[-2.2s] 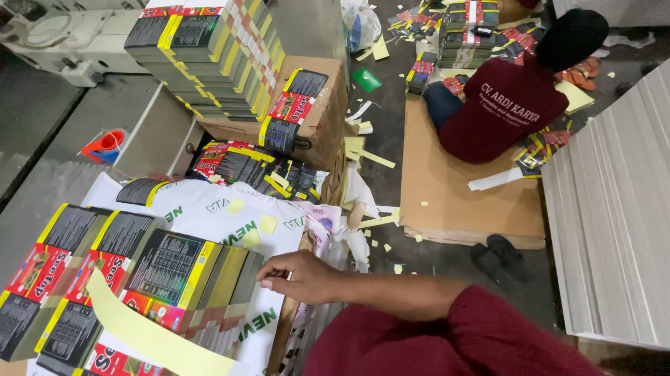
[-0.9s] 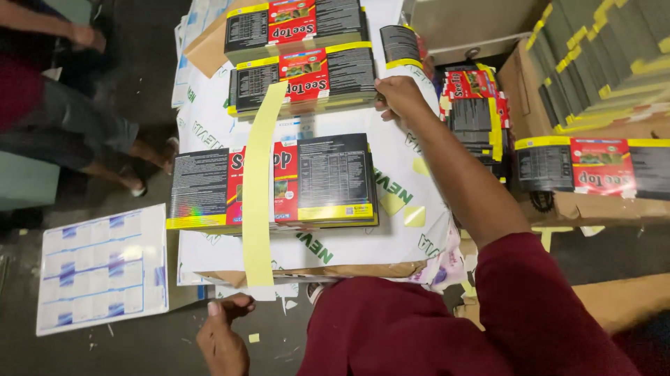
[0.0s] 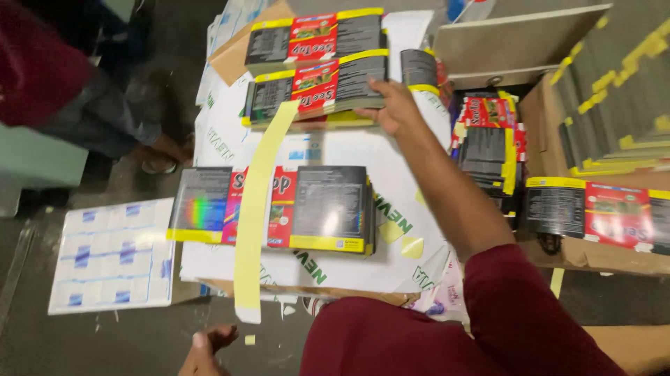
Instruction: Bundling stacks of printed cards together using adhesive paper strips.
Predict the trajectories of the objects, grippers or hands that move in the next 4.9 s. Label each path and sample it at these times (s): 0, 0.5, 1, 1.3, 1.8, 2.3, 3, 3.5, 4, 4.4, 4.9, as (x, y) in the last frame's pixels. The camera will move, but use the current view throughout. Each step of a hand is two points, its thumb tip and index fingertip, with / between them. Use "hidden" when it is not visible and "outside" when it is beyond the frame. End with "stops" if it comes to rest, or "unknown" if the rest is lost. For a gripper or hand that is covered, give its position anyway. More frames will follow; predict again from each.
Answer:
stack of SeeTop printed cards: (316, 88) (462, 19) (374, 164) (290, 216) (283, 233) (273, 235) (278, 218) (280, 210) (291, 217) (284, 220) (273, 224)
left hand: (195, 334)/(224, 331) (143, 317)/(170, 300) (184, 135)/(266, 138) (179, 216)/(214, 191) (210, 233)/(187, 196) (193, 232)/(181, 208) (196, 230)/(179, 201) (185, 219)/(179, 203) (208, 221)/(214, 222) (209, 223)/(206, 229) (194, 226)/(200, 237)
right hand: (372, 80)/(365, 78) (571, 36)/(554, 19) (610, 180)/(577, 143) (471, 214)/(459, 187) (413, 227)/(425, 172) (412, 211)/(424, 174) (417, 205)/(416, 177) (440, 199)/(438, 182) (432, 201)/(433, 193) (412, 211)/(429, 197) (417, 208)/(439, 230)

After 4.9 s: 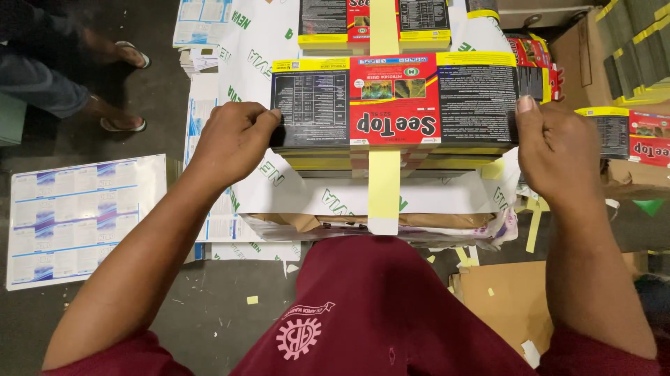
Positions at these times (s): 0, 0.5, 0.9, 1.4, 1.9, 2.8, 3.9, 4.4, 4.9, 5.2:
yellow and white adhesive paper strip: (384, 175) (384, 175) (384, 175) (397, 35) outside outside (448, 120) (410, 126) (417, 128) (409, 129)
stack of SeeTop printed cards: (395, 101) (399, 95) (410, 96) (404, 115) (394, 114) (376, 102) (453, 110) (392, 111) (425, 113) (418, 115)
left hand: (274, 112)/(268, 133) (347, 142)/(356, 113) (378, 156)/(383, 127) (366, 165)/(377, 141) (364, 161)/(366, 140) (347, 148)/(348, 126) unknown
right hand: (524, 105)/(529, 134) (502, 117)/(504, 100) (451, 143)/(459, 137) (397, 52)/(412, 33) (398, 59)/outside (402, 61)/(418, 58) (423, 174)/(421, 155) (405, 175)/(398, 158) (433, 175)/(418, 158) (428, 173)/(411, 154)

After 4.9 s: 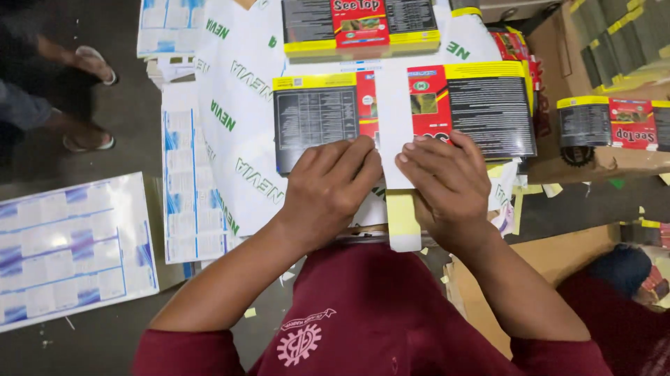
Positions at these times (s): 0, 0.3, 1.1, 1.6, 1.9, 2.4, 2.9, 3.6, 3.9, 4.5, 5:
yellow and white adhesive paper strip: (396, 131) (388, 132) (398, 188) (402, 190) (407, 194) (388, 34) (388, 121) (388, 127) (385, 127) stops
stack of SeeTop printed cards: (402, 115) (395, 117) (397, 112) (400, 110) (406, 115) (398, 114) (393, 110) (394, 111) (391, 113) stops
right hand: (415, 173)/(400, 159) (410, 171)/(392, 156) (441, 168)/(465, 150) (411, 193)/(406, 209) (484, 198)/(474, 183) (388, 7)/(404, 2) (396, 163)/(386, 146) (400, 180)/(391, 154) (398, 159)/(396, 147) (405, 167)/(399, 161) (438, 142)/(437, 150)

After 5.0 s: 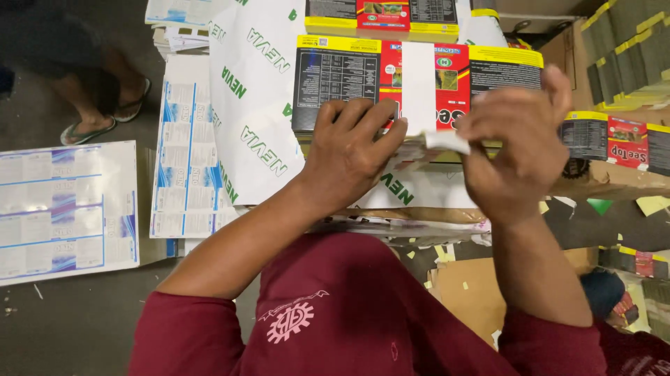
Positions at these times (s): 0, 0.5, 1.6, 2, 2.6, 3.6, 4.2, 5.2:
yellow and white adhesive paper strip: (419, 99) (428, 99) (425, 111) (428, 116) (424, 104) (424, 108) (422, 115) (417, 109)
stack of SeeTop printed cards: (423, 90) (428, 93) (428, 104) (430, 102) (429, 99) (430, 98) (429, 97) (423, 100)
right hand: (468, 126)/(467, 133) (433, 79)/(450, 78) (413, 73)/(403, 53) (424, 67)/(426, 57) (461, 125)/(462, 76) (431, 159)/(425, 140) (424, 154)/(420, 151) (420, 147)/(428, 137)

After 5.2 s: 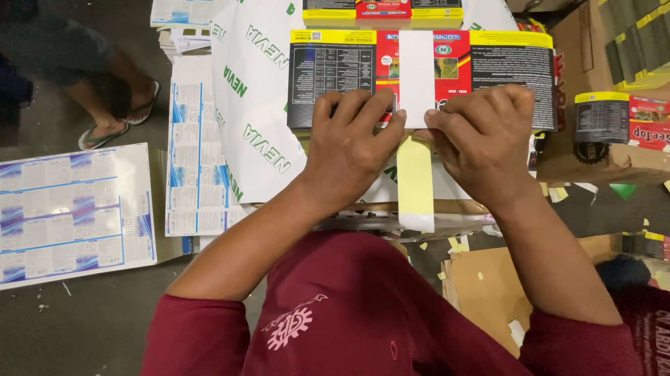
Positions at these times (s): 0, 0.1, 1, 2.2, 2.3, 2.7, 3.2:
yellow and white adhesive paper strip: (417, 92) (414, 91) (422, 87) (428, 108) (428, 100) (407, 108) (392, 116)
stack of SeeTop printed cards: (423, 81) (420, 80) (421, 82) (428, 103) (427, 100) (412, 109) (399, 122)
pile of banded SeeTop card bundles: (430, 153) (430, 153) (430, 153) (430, 153) (430, 153) (430, 153) (397, 189)
left hand: (396, 134)/(397, 115) (393, 134)/(396, 116) (385, 142)/(398, 117) (395, 169)/(411, 137) (396, 171)/(413, 137) (270, 123)/(254, 95) (273, 112)/(297, 113)
right hand: (422, 131)/(429, 119) (418, 133)/(430, 118) (426, 64)/(442, 54) (414, 55)/(444, 31) (415, 39)/(445, 21) (589, 95)/(574, 90) (533, 167)/(521, 149)

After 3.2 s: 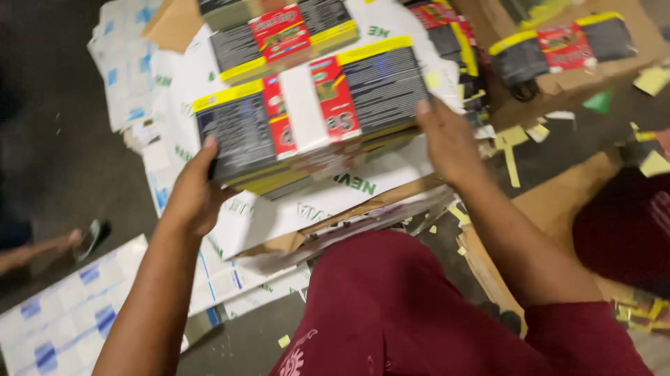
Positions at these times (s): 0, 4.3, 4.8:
yellow and white adhesive paper strip: (304, 109) (308, 71) (308, 71)
stack of SeeTop printed cards: (311, 111) (323, 80) (323, 80)
pile of banded SeeTop card bundles: (325, 162) (332, 117) (332, 117)
loose curled SeeTop card: (565, 48) outside outside
left hand: (210, 141)/(235, 137) (239, 343)/(245, 337) (166, 58)/(188, 74)
right hand: (423, 104)/(420, 96) outside (461, 141)/(435, 129)

